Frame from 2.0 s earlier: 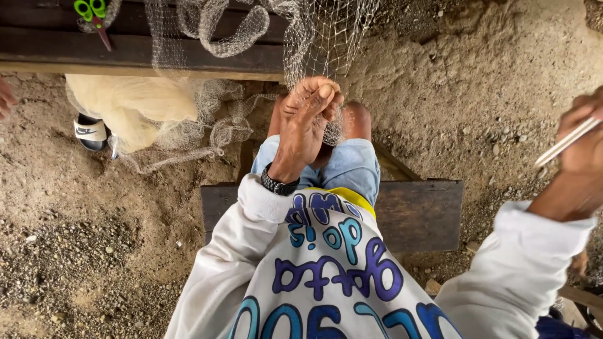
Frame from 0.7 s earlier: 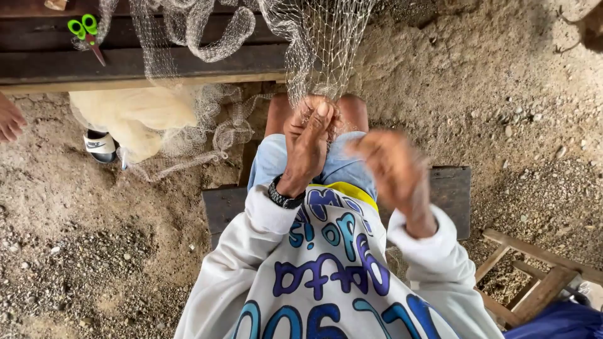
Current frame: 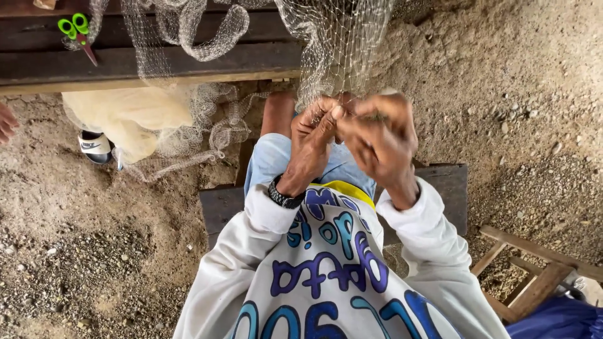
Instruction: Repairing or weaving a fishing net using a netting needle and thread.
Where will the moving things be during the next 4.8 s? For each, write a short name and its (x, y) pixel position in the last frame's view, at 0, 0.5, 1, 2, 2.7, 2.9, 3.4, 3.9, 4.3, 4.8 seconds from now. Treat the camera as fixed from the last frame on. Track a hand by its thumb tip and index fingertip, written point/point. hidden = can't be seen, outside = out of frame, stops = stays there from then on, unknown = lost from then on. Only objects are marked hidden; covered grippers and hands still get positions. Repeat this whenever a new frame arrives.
netting needle: (369, 118) (455, 322) (561, 142) (416, 31) (376, 8) (362, 18) (335, 153) (405, 202) (399, 211) (411, 197)
white mesh fishing net: (334, 51) (317, 48) (298, 46) (278, 35) (285, 32) (293, 34) (284, 33) (300, 39) (313, 47) (316, 43)
left hand: (337, 113)/(348, 114) (337, 110)/(340, 98) (321, 102)/(323, 89) (287, 98)/(301, 95) (295, 99)/(309, 97) (299, 97)/(313, 97) (292, 100)/(303, 95) (304, 100)/(315, 98) (318, 107)/(327, 105) (317, 103)/(332, 96)
right hand: (338, 135)/(341, 113) (454, 271)/(509, 279) outside (363, 53)/(363, 53) (343, 49)/(335, 48) (359, 42)/(348, 68) (342, 205)/(334, 208) (405, 199)/(400, 188) (411, 197)/(399, 189) (426, 178)/(415, 171)

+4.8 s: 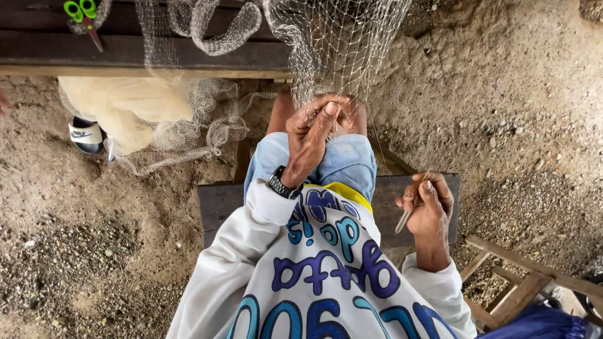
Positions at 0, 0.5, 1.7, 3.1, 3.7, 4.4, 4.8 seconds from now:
netting needle: (412, 202) (419, 208) (398, 104) (468, 217) (369, 238) hidden hidden
white mesh fishing net: (335, 47) (338, 56) (349, 44) (338, 59) (346, 63) (343, 62) (348, 61)
left hand: (331, 105)/(346, 99) (335, 108)/(346, 102) (351, 105)/(353, 97) (338, 113)/(349, 107) (353, 126)/(355, 115) (354, 125)/(354, 114) (359, 129)/(357, 118)
right hand: (426, 185)/(416, 177) (434, 193)/(426, 184) (371, 95)/(370, 100) (490, 204)/(481, 200) (356, 246)/(348, 243) (328, 226)/(324, 219) (325, 221)/(321, 218)

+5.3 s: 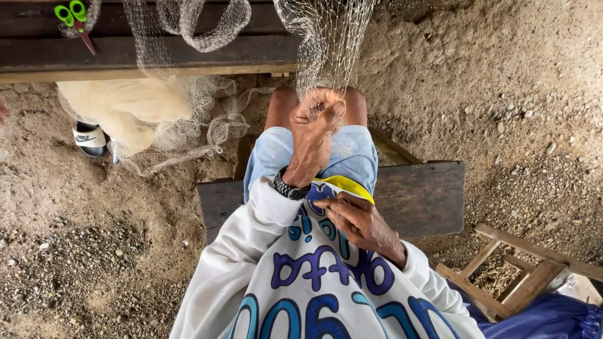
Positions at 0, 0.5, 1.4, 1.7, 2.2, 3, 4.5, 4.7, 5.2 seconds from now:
netting needle: (339, 206) (385, 90) (371, 67) (348, 103) (424, 80) (399, 108) (388, 227) (382, 223) (362, 202)
left hand: (338, 108)/(337, 96) (346, 99)/(342, 98) (347, 97)/(343, 91) (344, 91)/(330, 77) (343, 98)/(340, 93) (344, 93)/(338, 89) (332, 108)/(337, 110) (334, 116)/(336, 115) (357, 116)/(348, 111)
right hand: (329, 212)/(316, 200) (383, 91)/(381, 85) (363, 84)/(359, 82) (348, 133)/(346, 133) (380, 119)/(368, 115) (372, 147)/(368, 144) (376, 213)/(370, 208) (370, 208)/(364, 202) (349, 198)/(346, 181)

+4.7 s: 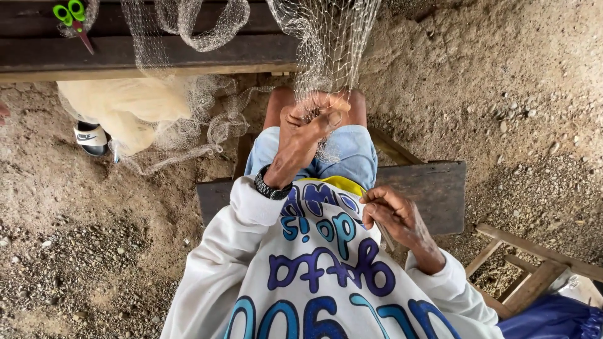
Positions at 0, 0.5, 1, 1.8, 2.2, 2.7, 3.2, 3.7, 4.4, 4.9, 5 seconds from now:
netting needle: (380, 224) (359, 203) (391, 187) (378, 133) (369, 96) (358, 94) (335, 103) (370, 185) (362, 161) (548, 116) (510, 112)
white mesh fishing net: (330, 47) (337, 45) (315, 44) (311, 40) (316, 40) (317, 41) (323, 36) (327, 42) (330, 42) (318, 43) (314, 44)
left hand: (333, 116)/(335, 115) (352, 117)/(344, 112) (340, 109)/(335, 101) (304, 103)/(323, 108) (333, 119)/(331, 111) (332, 116)/(332, 111) (338, 99)/(336, 96) (294, 101)/(321, 91) (342, 101)/(347, 105) (320, 98)/(333, 100) (324, 99)/(336, 101)
right hand: (368, 209)/(362, 203) (346, 198)/(343, 181) (382, 185)/(381, 169) (370, 105)/(352, 85) (367, 97)/(363, 95) (355, 97)/(347, 93) (345, 133)/(338, 130) (400, 183)/(388, 178) (367, 141)/(360, 135) (581, 152)/(594, 130) (544, 130)/(538, 122)

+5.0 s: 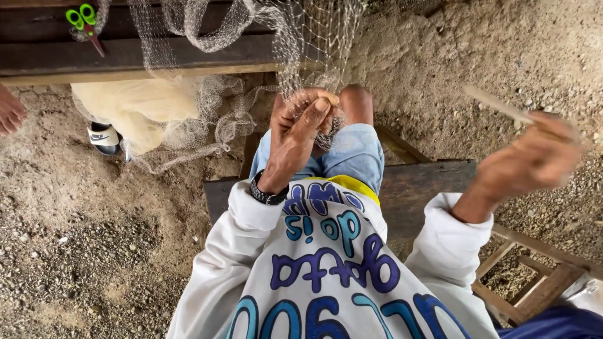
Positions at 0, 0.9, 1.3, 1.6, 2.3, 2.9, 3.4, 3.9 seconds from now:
netting needle: (518, 113) (428, 116) (364, 174) (364, 149) (350, 122) (348, 121) (545, 4) (354, 240)
white mesh fishing net: (314, 47) (338, 49) (345, 52) (345, 50) (324, 40) (324, 47) (308, 44) (311, 45)
left hand: (324, 102)/(337, 104) (338, 124)/(353, 119) (349, 121)/(366, 103) (360, 132)/(368, 111) (324, 103)/(329, 93) (335, 109)/(339, 103) (319, 110)/(309, 125) (319, 119)/(331, 105)
right hand: (554, 131)/(548, 123) (452, 114)/(445, 112) (363, 156)/(359, 152) (372, 139)/(371, 135) (363, 115)/(364, 111) (363, 102)/(363, 97) outside (370, 219)/(345, 207)

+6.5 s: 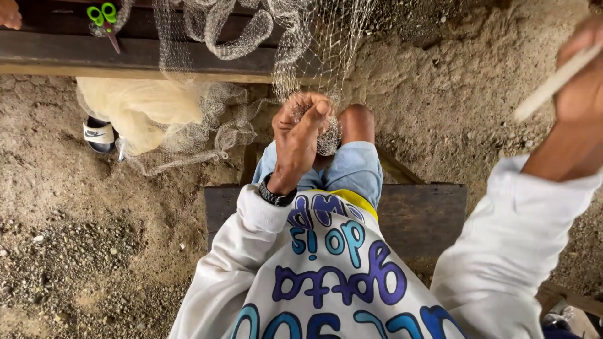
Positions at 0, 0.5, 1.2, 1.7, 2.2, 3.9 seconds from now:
netting needle: (561, 77) (517, 221) (391, 126) hidden hidden (567, 211)
white mesh fishing net: (314, 49) (330, 49) (341, 54) (330, 50) (343, 52) (340, 49)
left hand: (328, 106)/(330, 107) (343, 118)/(342, 116) (343, 114)/(349, 122) (331, 111)/(350, 111) (353, 115)/(357, 125) (357, 118)/(356, 117)
right hand: outside (543, 211)/(539, 186) (393, 132)/(386, 122) (411, 210)/(406, 192) (348, 216)/(353, 217) (507, 310)/(474, 309)

